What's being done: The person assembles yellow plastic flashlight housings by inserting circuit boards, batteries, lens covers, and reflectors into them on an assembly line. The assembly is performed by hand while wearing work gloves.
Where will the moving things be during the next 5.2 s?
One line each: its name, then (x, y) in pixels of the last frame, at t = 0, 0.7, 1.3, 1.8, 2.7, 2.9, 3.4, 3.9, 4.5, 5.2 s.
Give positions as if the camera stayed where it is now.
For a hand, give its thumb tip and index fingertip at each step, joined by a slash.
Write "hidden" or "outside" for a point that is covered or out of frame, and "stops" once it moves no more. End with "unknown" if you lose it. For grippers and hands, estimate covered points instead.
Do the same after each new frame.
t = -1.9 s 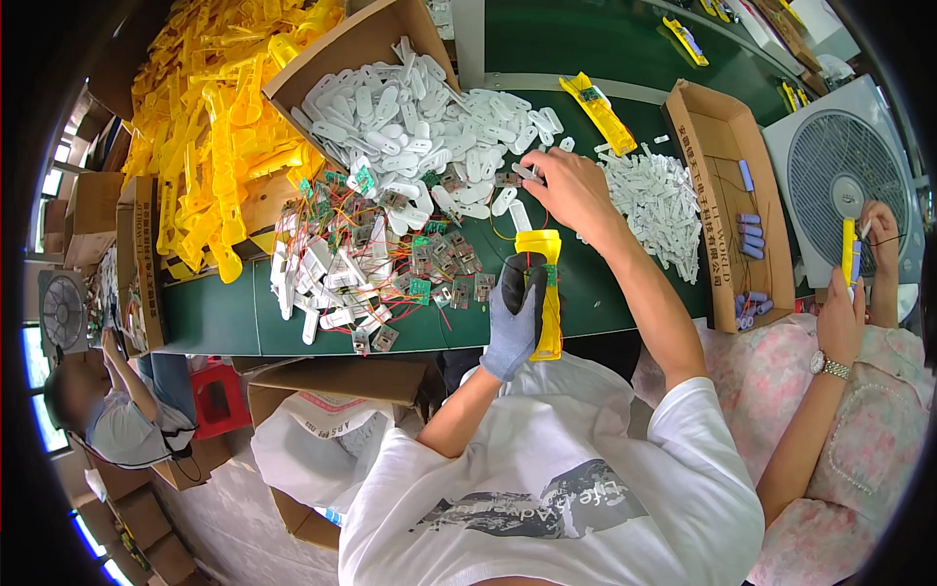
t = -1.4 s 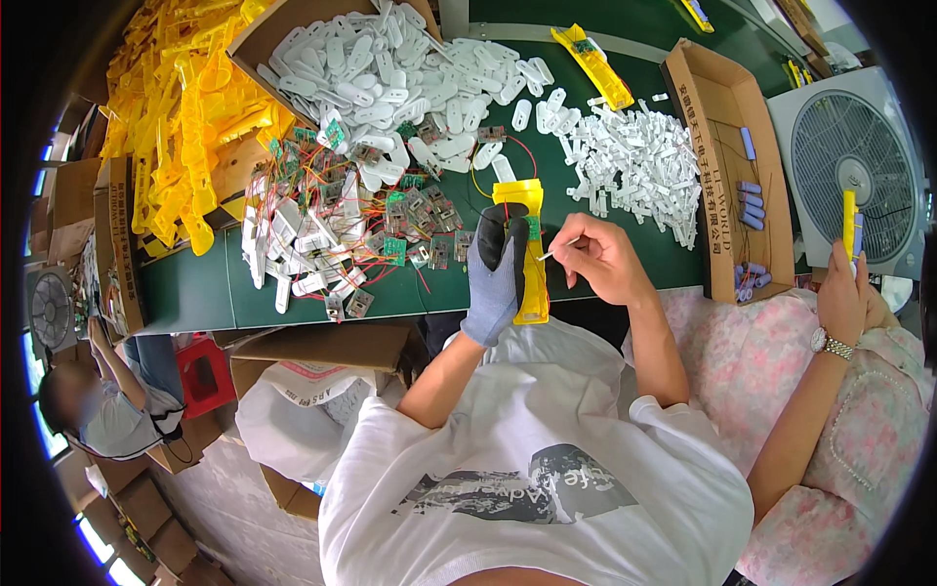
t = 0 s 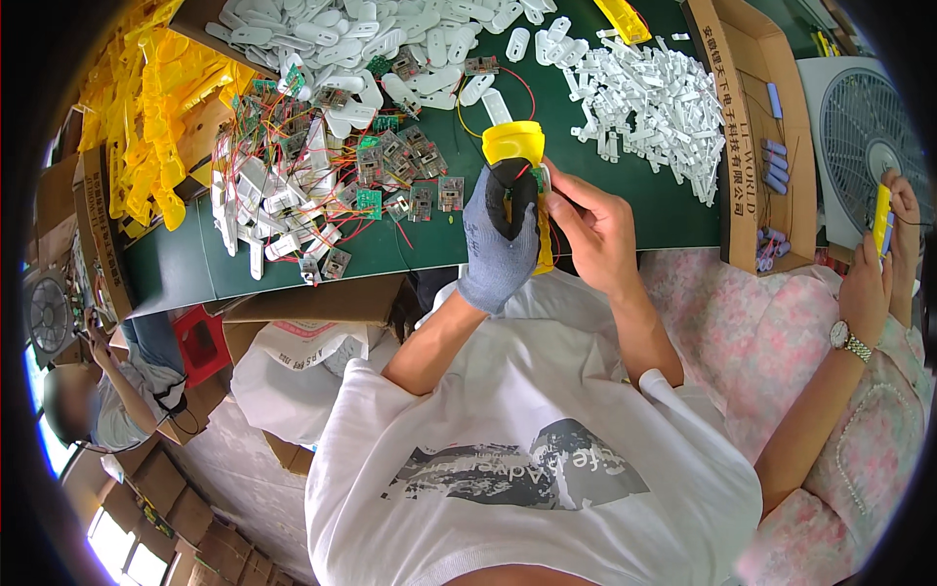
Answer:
yellow flashlight housing: (533, 196) (535, 199) (604, 169) (700, 31) (803, 72) (803, 72) (803, 72) hidden hidden hidden
bunch of white oval covers: (483, 15) (483, 15) (483, 15) (483, 15) (506, 57) (496, 47) (463, 59) (499, 101) stops
white light module with wired circuit board: (496, 107) (496, 107) (496, 107) (496, 107) (496, 107) (482, 110) (446, 120) (492, 122) (653, 122) (551, 163)
left hand: (528, 189)/(528, 167) (544, 187)/(539, 167) (579, 184)/(549, 115) (484, 100)/(488, 38) (429, 85)/(435, 53) (498, 171)/(497, 121) (399, 149)/(401, 118) (440, 172)/(457, 150) (151, 47)/(109, 70) outside
right hand: (553, 195)/(544, 162) (570, 203)/(563, 160) (580, 196)/(609, 126) (664, 34)/(684, 27) (526, 46)/(533, 5) (513, 54)/(522, 12) (468, 75)/(462, 35) (478, 163)/(489, 139) (641, 136)/(635, 113) (544, 180)/(534, 179)

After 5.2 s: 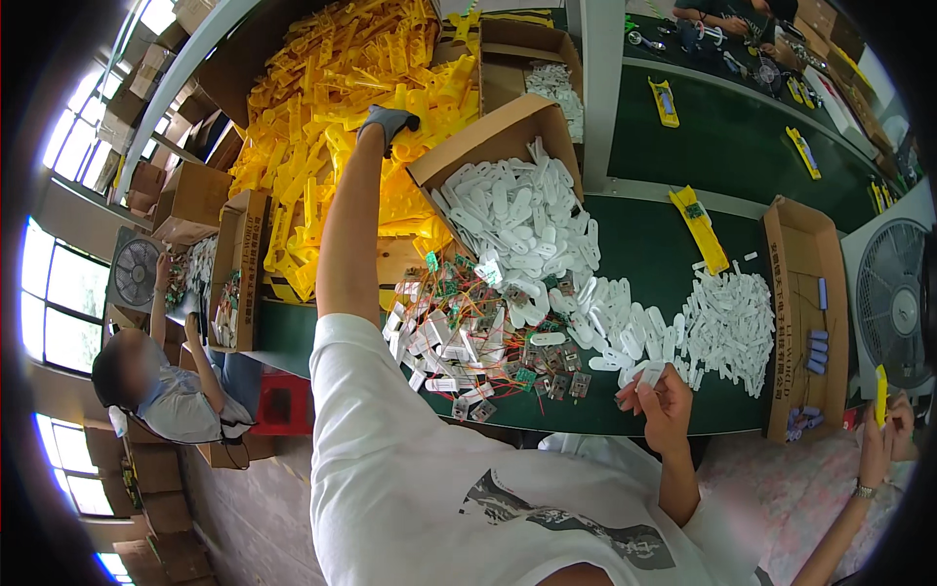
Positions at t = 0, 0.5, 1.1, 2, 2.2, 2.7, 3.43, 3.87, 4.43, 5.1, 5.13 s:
white light module with wired circuit board: (650, 375) (642, 394) (660, 392) (661, 388) (662, 392) (673, 400) (668, 428) (647, 414) (651, 425) (671, 440) (670, 440)
pair of yellow flashlight housings: hidden hidden (506, 84) (673, 285) stops
pair of yellow flashlight housings: hidden hidden hidden hidden hidden (299, 62) (665, 225) stops
bunch of yellow flashlight housings: hidden hidden hidden hidden hidden hidden hidden (386, 162) (248, 124) (627, 232) (628, 234)
left hand: (420, 122)/(380, 115) (422, 122)/(398, 117) (541, 107)/(517, 65) (417, 206)/(416, 152) (415, 195)/(406, 135) (337, 103)/(287, 43) (387, 130)/(340, 124) (381, 187)/(344, 175) (293, 138)/(280, 125) (666, 253)/(656, 182) (664, 256)/(655, 186)
right hand: (642, 383)/(636, 381) (625, 403)/(620, 400) (646, 399)/(637, 396) (649, 398)/(642, 394) (650, 401)/(642, 397) (661, 404)/(653, 402) (662, 430)/(654, 427) (633, 429)/(627, 426) (641, 429)/(631, 426) (657, 446)/(646, 441) (656, 445)/(646, 440)

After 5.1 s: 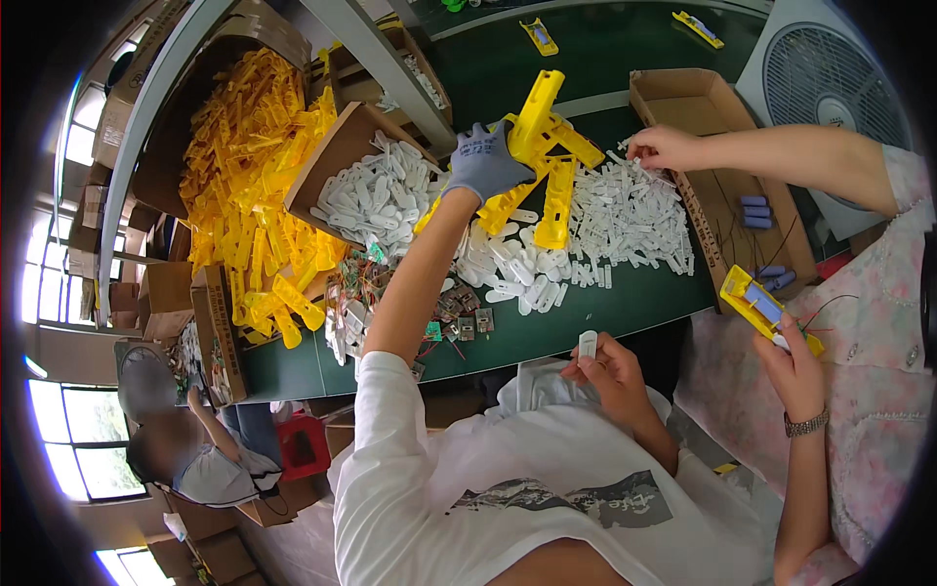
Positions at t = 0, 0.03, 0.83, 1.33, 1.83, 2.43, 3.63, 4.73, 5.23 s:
white light module with wired circuit board: (587, 347) (586, 348) (568, 350) (572, 299) (566, 314) (558, 323) (558, 349) (530, 302) (541, 291)
bunch of yellow flashlight housings: (495, 173) (497, 174) (485, 190) stops
yellow flashlight housing: hidden hidden (277, 308) (511, 313) (500, 328) (508, 341) (421, 271) (530, 310) (538, 307)
yellow flashlight housing: (533, 117) (535, 124) (537, 139) stops
left hand: (533, 175)/(502, 118) (533, 179)/(503, 122) (298, 315)/(266, 318) (468, 345)/(477, 310) (460, 352)/(476, 313) (461, 360)/(487, 327) (454, 281)/(442, 252) (517, 309)/(519, 282) (522, 305)/(529, 279)
right hand: (585, 359)/(576, 357) (584, 359)/(576, 357) (579, 350)/(573, 345) (577, 311)/(578, 299) (589, 325)/(580, 316) (561, 350)/(553, 314) (553, 355)/(552, 320) (538, 298)/(539, 290) (547, 286)/(550, 278)

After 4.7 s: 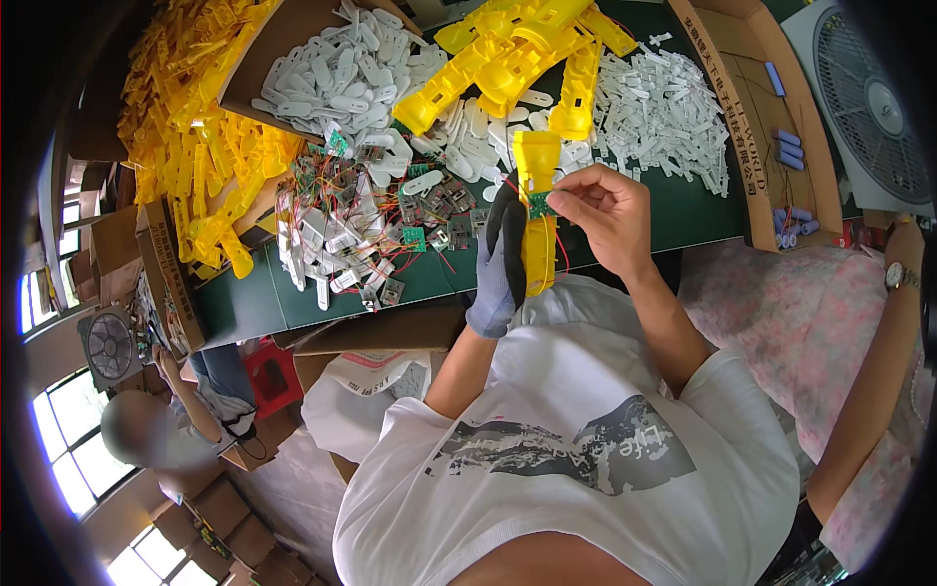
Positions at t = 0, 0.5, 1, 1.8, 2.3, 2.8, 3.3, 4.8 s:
white light module with wired circuit board: (542, 204) (553, 190) (564, 197) (550, 198) (550, 202) (509, 216) (537, 197) (558, 194)
yellow flashlight housing: (537, 214) (548, 211) (561, 215) (553, 218) (556, 223) (519, 234) (543, 218) (557, 212)
left hand: (523, 212)/(522, 178) (529, 207)/(535, 174) (543, 214)/(553, 190) (531, 207)/(541, 200) (534, 212)/(543, 204) (497, 226)/(501, 200) (529, 204)/(508, 169) (553, 206)/(549, 186)
right hand: (553, 200)/(553, 189) (563, 184)/(565, 175) (575, 190)/(577, 181) (566, 202)/(573, 202) (568, 200)/(573, 204) (583, 180)/(581, 173) (585, 199)/(580, 204) (572, 209)/(565, 178)

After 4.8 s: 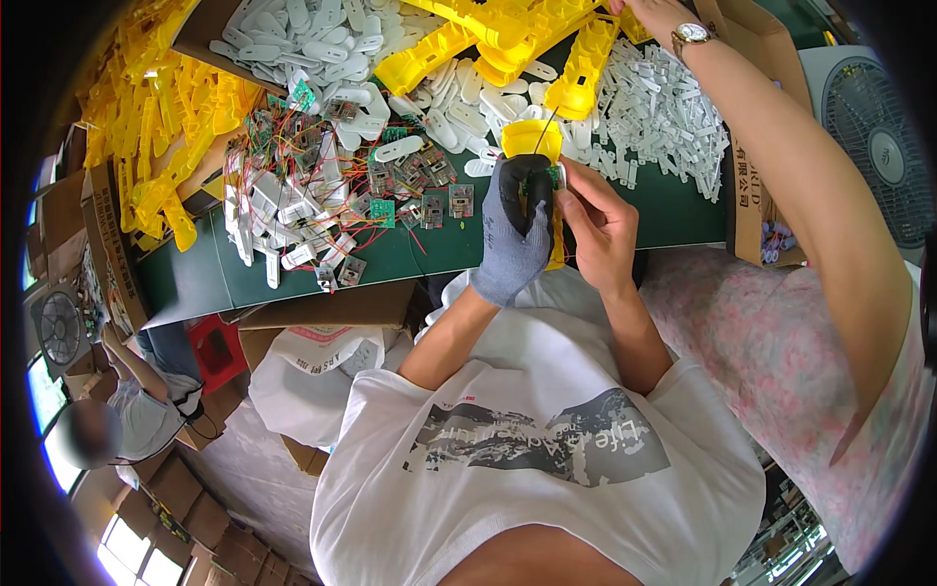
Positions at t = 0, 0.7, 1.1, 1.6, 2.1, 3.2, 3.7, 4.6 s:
white light module with wired circuit board: (550, 176) (580, 153) (599, 140) (689, 54) stops
yellow flashlight housing: (545, 193) (551, 189) (605, 153) (687, 64) (686, 81) stops
yellow flashlight housing: (471, 18) (471, 18) (471, 18) outside (426, 314) (498, 330) (433, 160) (456, 163)
white light module with wired circuit board: hidden hidden hidden hidden (446, 209) (563, 168) (567, 214) (580, 198)
left hand: (542, 187)/(540, 165) (556, 196)/(553, 172) (583, 181)/(565, 112) (454, 23)/outside (413, 327)/(378, 271) (507, 365)/(504, 325) (466, 171)/(441, 155) (520, 185)/(507, 153)
right hand: (563, 194)/(561, 160) (584, 202)/(581, 169) (604, 185)/(637, 110) (682, 74)/(715, 52) (459, 226)/(457, 197) (574, 170)/(562, 146) (597, 218)/(545, 205) (559, 215)/(590, 175)

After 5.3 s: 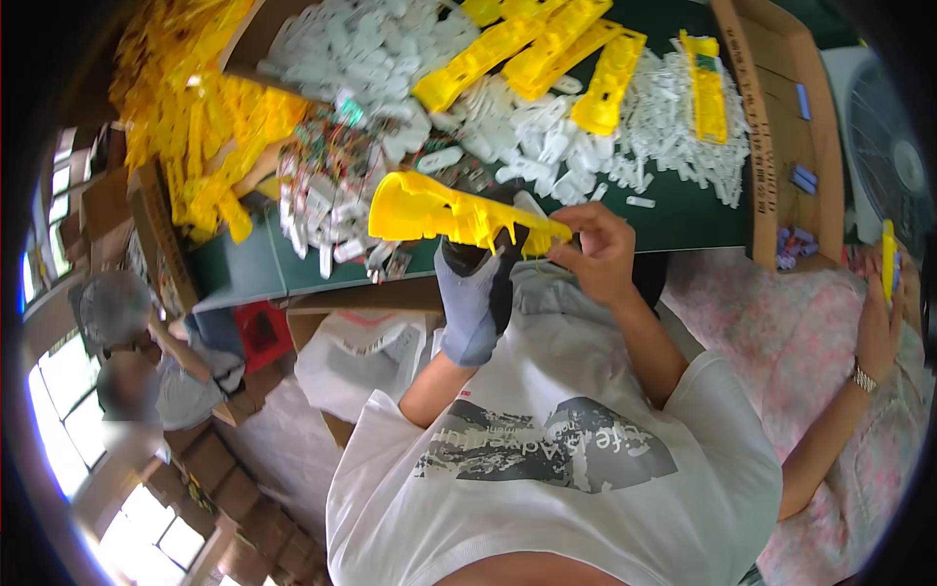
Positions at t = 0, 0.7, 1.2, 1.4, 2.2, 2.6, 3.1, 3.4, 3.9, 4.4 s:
yellow flashlight housing: (466, 217) (354, 217) (348, 248) (358, 239) (451, 377) (357, 271) (513, 230) (520, 229) (531, 227) (537, 230)
white light module with wired circuit board: (562, 237) (562, 276) (569, 243) (571, 262) (547, 184) (563, 183) (534, 209) stops
left hand: (510, 231)/(494, 200) (390, 218)/(363, 203) (371, 237)/(347, 233) (376, 233)/(356, 223) (388, 291)/(335, 281) (382, 268)/(344, 246) (497, 242)/(496, 181) (502, 234)/(509, 183) (515, 231)/(516, 186) (529, 224)/(533, 191)
right hand: (545, 248)/(554, 217) (540, 286)/(538, 246) (559, 260)/(580, 234) (583, 266)/(585, 224) (555, 196)/(566, 191) (580, 189)/(582, 184) (548, 217)/(546, 200) (553, 219)/(551, 200) stops

